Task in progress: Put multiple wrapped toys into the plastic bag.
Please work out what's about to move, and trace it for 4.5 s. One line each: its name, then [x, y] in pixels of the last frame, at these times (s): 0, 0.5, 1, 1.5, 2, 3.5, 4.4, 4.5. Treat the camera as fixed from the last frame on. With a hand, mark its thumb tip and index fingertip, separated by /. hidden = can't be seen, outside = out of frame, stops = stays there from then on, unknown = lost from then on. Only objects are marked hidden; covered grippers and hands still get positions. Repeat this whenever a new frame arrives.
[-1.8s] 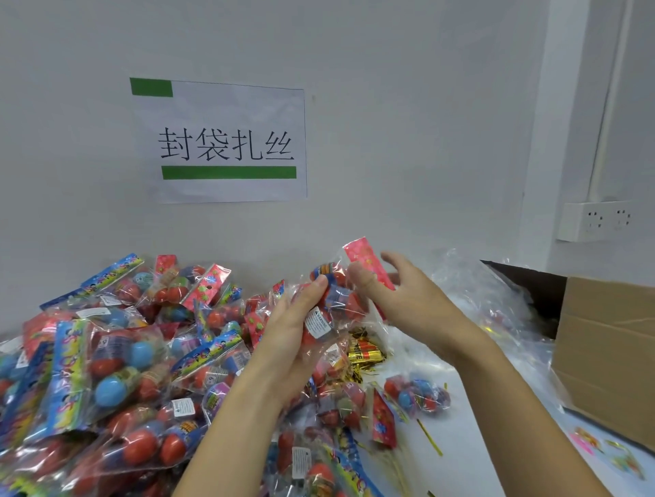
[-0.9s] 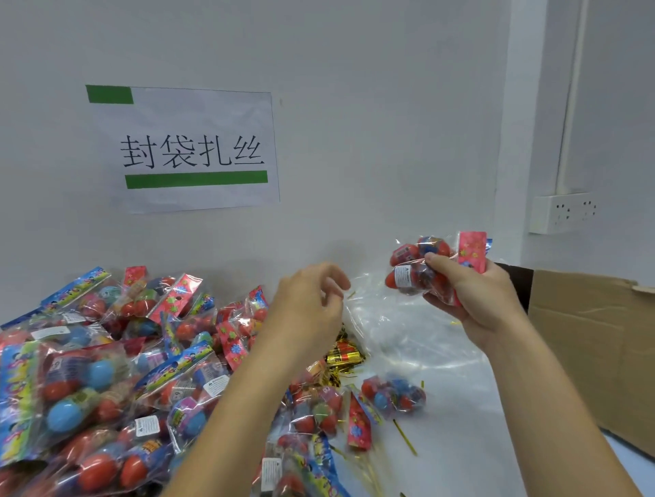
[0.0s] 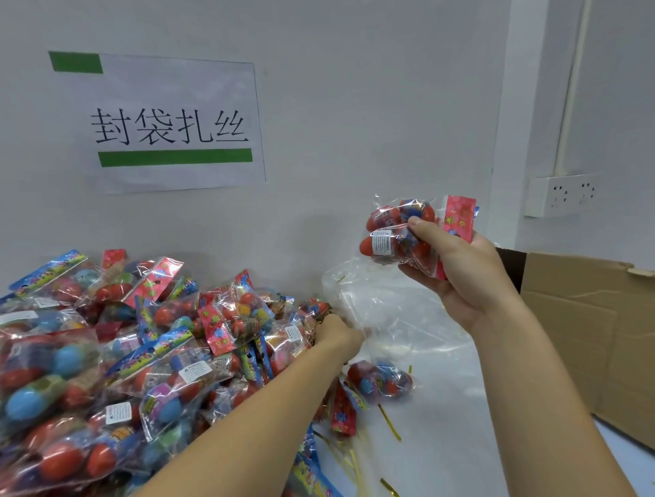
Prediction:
bunch of toy egg packets with red header: [418, 234] [414, 232] [428, 230] [454, 205] [379, 210] [329, 296] [333, 255] [332, 257]
clear plastic bag: [389, 307] [390, 312] [390, 296] [385, 282] [361, 322] [322, 339] [320, 311] [316, 310]
left hand: [371, 326]/[356, 332] [371, 320]/[374, 322] [345, 282]/[354, 274] [316, 282]/[328, 282] [313, 300]/[334, 300] [296, 293]/[319, 252] [309, 305]/[314, 296] [316, 289]/[312, 285]
right hand: [409, 221]/[414, 219] [408, 220]/[413, 218] [420, 214]/[422, 213] [451, 187]/[461, 187] [378, 201]/[370, 195] [313, 315]/[333, 302] [320, 252]/[344, 251] [316, 258]/[339, 253]

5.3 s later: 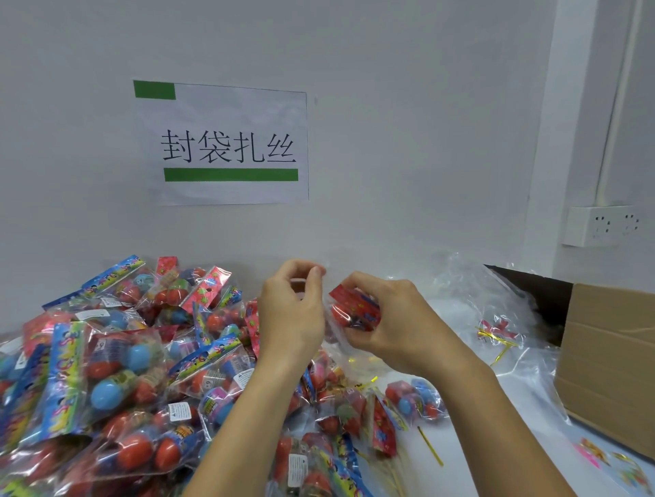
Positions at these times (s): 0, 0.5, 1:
bunch of toy egg packets with red header: [353, 309] [375, 286] [396, 265]
clear plastic bag: [353, 343] [368, 308] [383, 275]
left hand: [315, 264]/[327, 270] [396, 283]/[411, 295] [402, 312]/[369, 290]
right hand: [332, 325]/[335, 302] [359, 332]/[342, 325] [383, 264]/[388, 259]

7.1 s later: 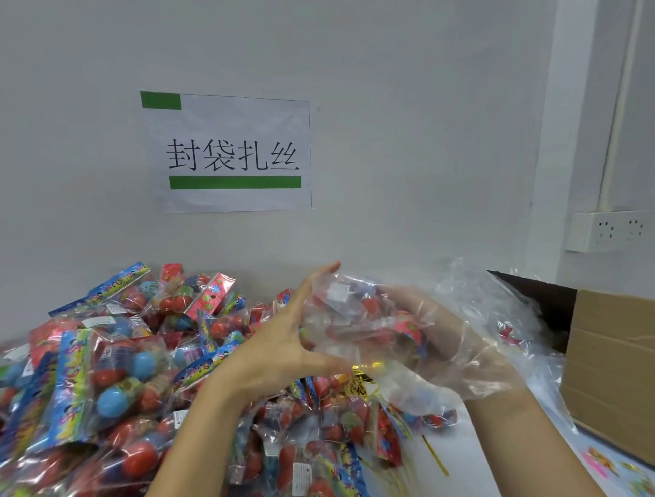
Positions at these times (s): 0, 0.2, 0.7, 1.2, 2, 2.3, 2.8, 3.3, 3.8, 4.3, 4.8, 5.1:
bunch of toy egg packets with red header: [363, 318] [353, 322] [330, 315] [314, 301] [356, 371] [362, 384] [355, 408] [311, 378] [315, 379] [316, 376] [315, 372] [323, 368]
clear plastic bag: [404, 343] [399, 353] [377, 353] [353, 311] [382, 342] [372, 350] [344, 393] [304, 362] [299, 364] [301, 357] [308, 353] [318, 358]
toy egg packet with red header: [360, 425] [360, 425] [360, 425] [360, 425] [360, 425] [360, 425] [360, 425] [360, 425] [371, 425] [374, 393] [382, 372] [390, 395]
left hand: [351, 363]/[343, 265] [360, 349]/[347, 295] [344, 329]/[329, 297] [321, 312]/[312, 299] [328, 319]/[330, 324] [337, 318]/[316, 311] [341, 279]/[348, 302] [240, 256]/[249, 262] [225, 257]/[235, 260] [225, 260]/[236, 264] [243, 262]/[252, 268] [262, 263]/[274, 272]
right hand: [373, 291]/[351, 295] [357, 305]/[331, 314] [359, 303]/[336, 315] [441, 278]/[393, 273] [444, 271]/[428, 252] [430, 267]/[415, 249] [350, 309]/[313, 307] [420, 260]/[397, 259] [373, 460]/[382, 421] [371, 383]/[383, 392] [393, 330]/[395, 342] [387, 368]/[398, 363]

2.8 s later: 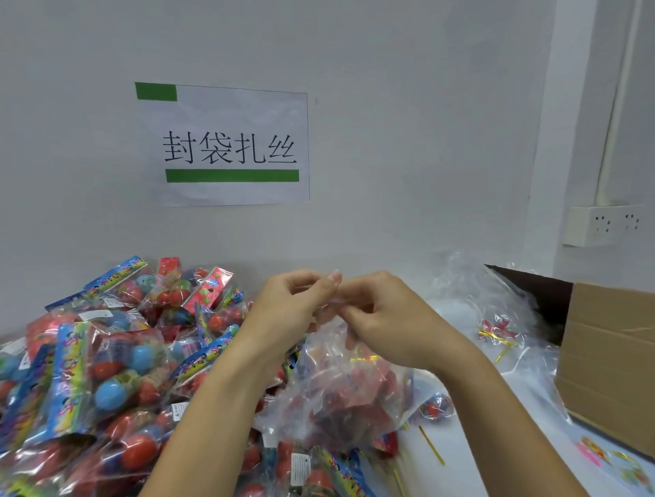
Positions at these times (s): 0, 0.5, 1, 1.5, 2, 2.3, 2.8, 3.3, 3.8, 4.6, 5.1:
bunch of toy egg packets with red header: [353, 400] [309, 371] [313, 371] [314, 368] [314, 364] [322, 361] [324, 362] [322, 368] stops
clear plastic bag: [343, 384] [301, 355] [298, 356] [299, 350] [306, 346] [317, 351] [319, 352] stops
toy egg packet with red header: [362, 420] [362, 420] [368, 417] [371, 385] [380, 364] [389, 387] [383, 390] [456, 288] [389, 369] hidden hidden
toy egg packet with blue header: [430, 406] [430, 406] [430, 406] [430, 406] [430, 406] [430, 406] [430, 406] [430, 406] [430, 406] [414, 382] [417, 379]
left hand: [340, 272]/[346, 295] [238, 249]/[247, 255] [222, 250]/[233, 253] [223, 253]/[234, 257] [241, 255]/[250, 261] [261, 257]/[272, 265] [261, 259]/[273, 265] stops
right hand: [348, 302]/[311, 300] [418, 253]/[396, 251] [371, 451]/[380, 413] [369, 376]/[381, 385] [391, 323]/[393, 335] [385, 360]/[396, 355] [390, 356]/[391, 357] [464, 286]/[458, 293] [409, 367]/[404, 367] [389, 396]/[402, 359] [392, 390]/[397, 360]

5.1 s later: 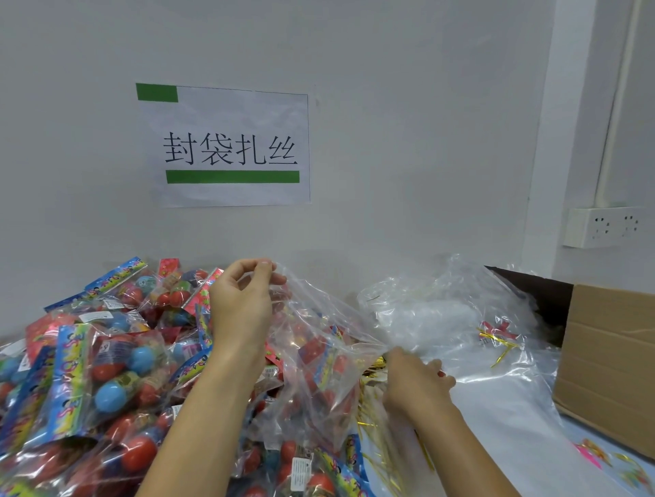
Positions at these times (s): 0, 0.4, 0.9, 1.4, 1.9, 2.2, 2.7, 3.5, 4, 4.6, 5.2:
bunch of toy egg packets with red header: [325, 371] [325, 372] [329, 373] [389, 435] [398, 438] [413, 426] [432, 404] [414, 414] [414, 414] hidden hidden
clear plastic bag: [321, 359] [321, 360] [329, 360] [384, 422] [413, 422] [431, 410] [449, 391] [425, 402] [425, 402] hidden hidden
toy egg packet with red header: hidden hidden [430, 349] [439, 298] [443, 284] [450, 293] [520, 349] outside [327, 495] [331, 447] [398, 381]
toy egg packet with blue header: [420, 381] [394, 370] [419, 318] [454, 266] [466, 257] [486, 270] [596, 344] outside outside [367, 461] [431, 374]
left hand: [264, 263]/[274, 268] [263, 262]/[275, 269] [291, 246]/[288, 246] [390, 333]/[383, 338] [380, 430]/[383, 390] [395, 412]/[380, 392] [416, 389]/[405, 368] [322, 204]/[355, 227] [326, 230]/[354, 253] [365, 327]/[366, 335] [375, 410]/[335, 305]
right hand: [393, 392]/[398, 362] [404, 380]/[401, 367] [441, 303]/[444, 311] [468, 264]/[459, 269] [479, 257]/[465, 258] [488, 267]/[473, 269] [570, 349]/[562, 347] [332, 495]/outside outside [372, 387]/[363, 402] [431, 338]/[420, 336]

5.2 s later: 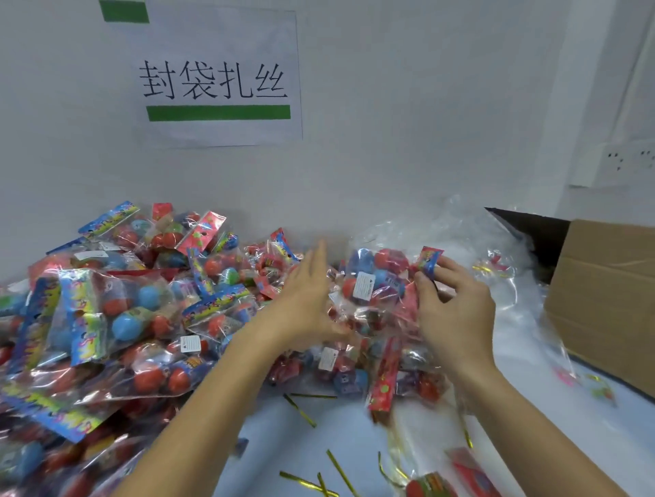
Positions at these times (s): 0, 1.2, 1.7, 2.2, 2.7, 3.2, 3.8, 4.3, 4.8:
bunch of toy egg packets with red header: hidden [443, 305] [375, 234] [352, 292] [297, 295] [297, 295] [297, 295] [297, 295] [338, 293]
clear plastic bag: hidden [469, 291] [429, 220] [371, 282] [309, 288] [309, 288] [309, 288] [309, 288] [353, 285]
toy egg packet with red header: [384, 313] [521, 271] [500, 268] [452, 311] [451, 273] [432, 290] [430, 307] [440, 307] [475, 306]
toy egg packet with blue header: [387, 277] [561, 252] [581, 254] [468, 291] [460, 235] [433, 256] [437, 268] [448, 271] [488, 278]
left hand: [361, 339]/[325, 244] [418, 290]/[428, 294] [332, 223]/[341, 228] [351, 314]/[342, 257] [451, 245]/[408, 232] [422, 247]/[387, 256] [415, 251]/[409, 253] [426, 253]/[399, 230] [311, 283]/[324, 290]
right hand: [418, 272]/[406, 270] [540, 278]/[552, 267] [528, 268]/[544, 256] [487, 282]/[479, 290] [493, 229]/[473, 231] [457, 253]/[439, 250] [431, 264]/[412, 258] [442, 270]/[422, 261] [474, 273]/[467, 272]

